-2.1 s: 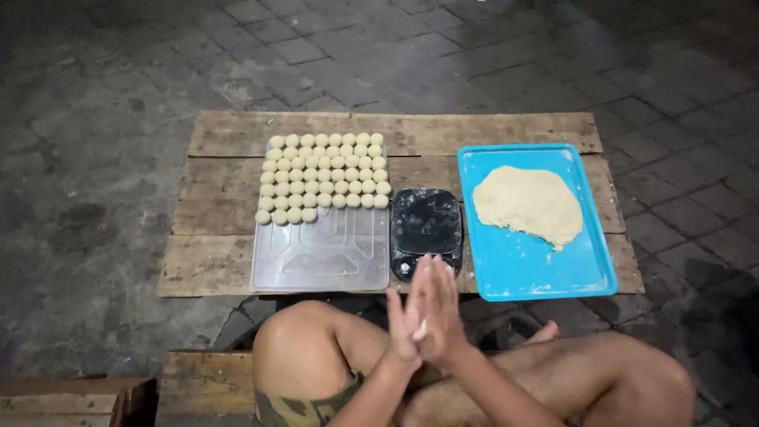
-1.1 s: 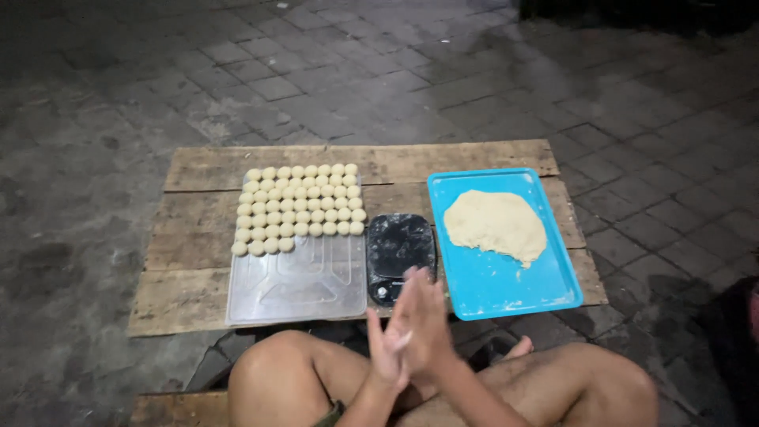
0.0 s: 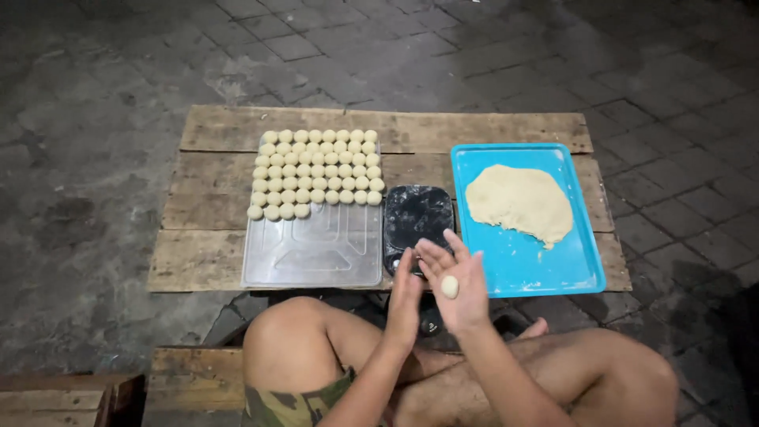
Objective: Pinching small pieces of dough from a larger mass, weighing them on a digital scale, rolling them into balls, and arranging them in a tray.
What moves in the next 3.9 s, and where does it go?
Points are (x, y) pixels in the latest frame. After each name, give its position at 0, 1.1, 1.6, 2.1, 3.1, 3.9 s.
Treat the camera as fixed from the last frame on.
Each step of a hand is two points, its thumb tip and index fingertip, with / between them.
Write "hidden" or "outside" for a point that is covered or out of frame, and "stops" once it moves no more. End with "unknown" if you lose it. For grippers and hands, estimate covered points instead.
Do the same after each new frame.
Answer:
round dough ball: (449, 286) (445, 291) (419, 273) (419, 270) (411, 262) (324, 204)
left hand: (416, 277)/(408, 251) (451, 294)/(450, 279) (419, 271)/(403, 248) (427, 272)/(424, 258) (385, 258)/(354, 230) (229, 252)/(232, 232)
right hand: (482, 253)/(448, 231) (492, 249)/(452, 235) (416, 285)/(419, 260) (419, 277)/(424, 258) (406, 271)/(415, 238) (314, 214)/(313, 191)

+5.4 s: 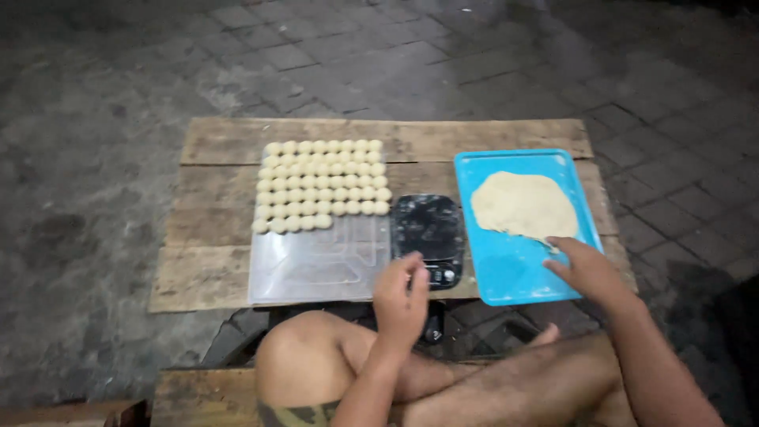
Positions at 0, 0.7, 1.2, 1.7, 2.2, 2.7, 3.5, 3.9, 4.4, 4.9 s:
left hand: (423, 268)/(420, 254) (512, 302)/(515, 297) (526, 304)/(514, 298) (518, 307)/(511, 297) (517, 307)/(510, 298) (522, 303)/(510, 298) (521, 297)/(513, 297) (518, 296)/(514, 296) (531, 294)/(515, 296) (531, 299)/(515, 296)
right hand: (548, 263)/(547, 240) (560, 233)/(572, 230) (562, 245)/(575, 236) (566, 238)/(579, 246) (567, 236)/(581, 231) (569, 241)/(570, 230) (555, 232)/(577, 240) (591, 219)/(597, 203) (552, 236)/(560, 227) (553, 236)/(561, 225)

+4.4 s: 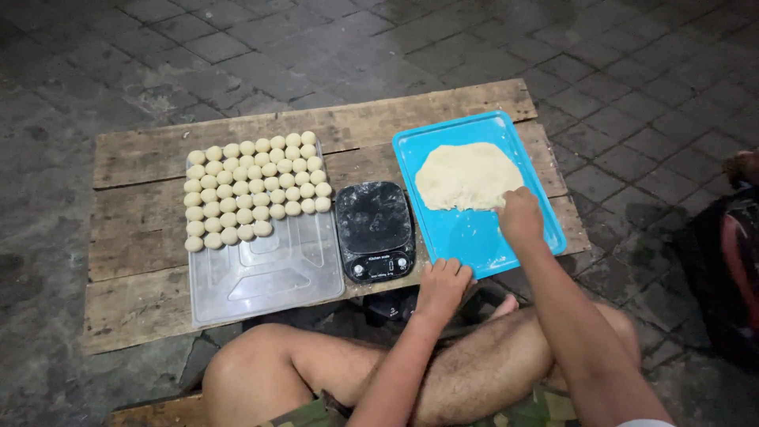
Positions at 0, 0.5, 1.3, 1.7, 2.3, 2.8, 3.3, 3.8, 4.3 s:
small dough portion: hidden hidden (502, 211) (437, 236) (374, 219) stops
left hand: (476, 276)/(460, 279) (477, 280)/(462, 279) (473, 278)/(464, 266) (442, 246)/(440, 244) (372, 228)/(361, 224) (383, 240)/(375, 226) (420, 352)/(422, 347) (421, 340)/(424, 347) (413, 322)/(405, 321)
right hand: (498, 209)/(506, 199) (498, 210)/(505, 197) (515, 202)/(506, 203) (457, 239)/(447, 232) (454, 232)/(447, 232) (486, 214)/(485, 209) (543, 215)/(550, 215) (488, 217)/(488, 209) (452, 240)/(448, 229)

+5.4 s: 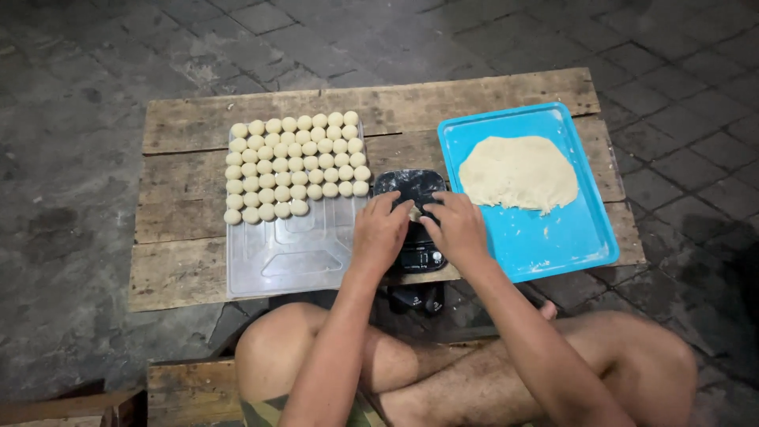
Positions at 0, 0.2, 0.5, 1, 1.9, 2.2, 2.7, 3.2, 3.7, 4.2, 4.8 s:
small dough portion: (414, 213) (414, 212) (409, 209) (415, 212) (415, 222) (424, 228) (425, 227) (429, 223) stops
left hand: (405, 216)/(411, 204) (405, 216)/(410, 203) (409, 217)/(415, 212) (411, 213)/(410, 215) (409, 214)/(409, 200) (391, 207)/(397, 199) (409, 223)/(417, 208) (426, 225)/(424, 217) (414, 209)/(401, 185) (405, 209)/(399, 193) (422, 221)/(428, 218)
right hand: (424, 219)/(425, 210) (425, 223)/(426, 212) (425, 226)/(424, 213) (454, 214)/(457, 212) (491, 217)/(492, 224) (488, 220)/(492, 223) (498, 211)/(492, 207) (495, 204)/(491, 200) (487, 202)/(485, 201) (456, 215)/(452, 208) (436, 225)/(434, 217)

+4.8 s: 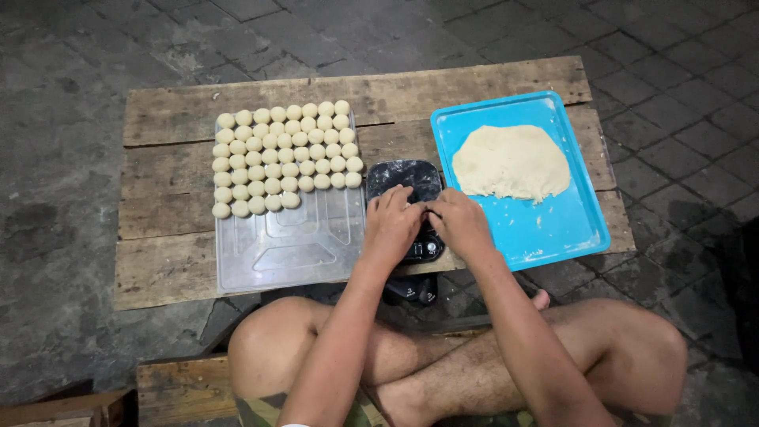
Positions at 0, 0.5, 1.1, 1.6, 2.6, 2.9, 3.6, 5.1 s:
small dough portion: (419, 212) (423, 212) (415, 212) (415, 212) (415, 212) (415, 212) (413, 211) (429, 356)
left hand: (416, 212)/(423, 209) (417, 207)/(413, 215) (411, 198)/(404, 178) (408, 196)/(401, 178) (397, 209)/(397, 203) (398, 213)/(397, 208) (407, 224)/(402, 226) (374, 303)/(424, 272)
right hand: (431, 215)/(428, 208) (466, 206)/(470, 201) (482, 202)/(487, 203) (494, 193)/(496, 197) (451, 229)/(447, 192) (448, 230)/(446, 191) (414, 232)/(423, 194) (438, 343)/(456, 270)

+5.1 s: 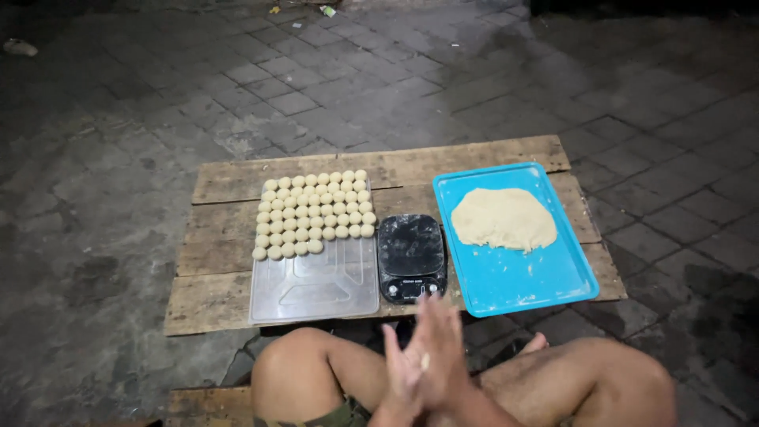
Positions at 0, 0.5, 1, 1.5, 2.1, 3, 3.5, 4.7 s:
small dough portion: (425, 362) hidden hidden hidden hidden (427, 351) hidden (431, 314)
left hand: (383, 325)/(426, 300) (387, 318)/(422, 295) (425, 332)/(410, 314) (384, 339)/(409, 301) (386, 340)/(411, 296) (400, 309)/(444, 291) (395, 316)/(426, 301) (413, 310)/(422, 297)
right hand: (427, 340)/(443, 283) (391, 370)/(395, 328) (420, 350)/(439, 284) (391, 362)/(384, 337) (387, 366)/(374, 342) unknown

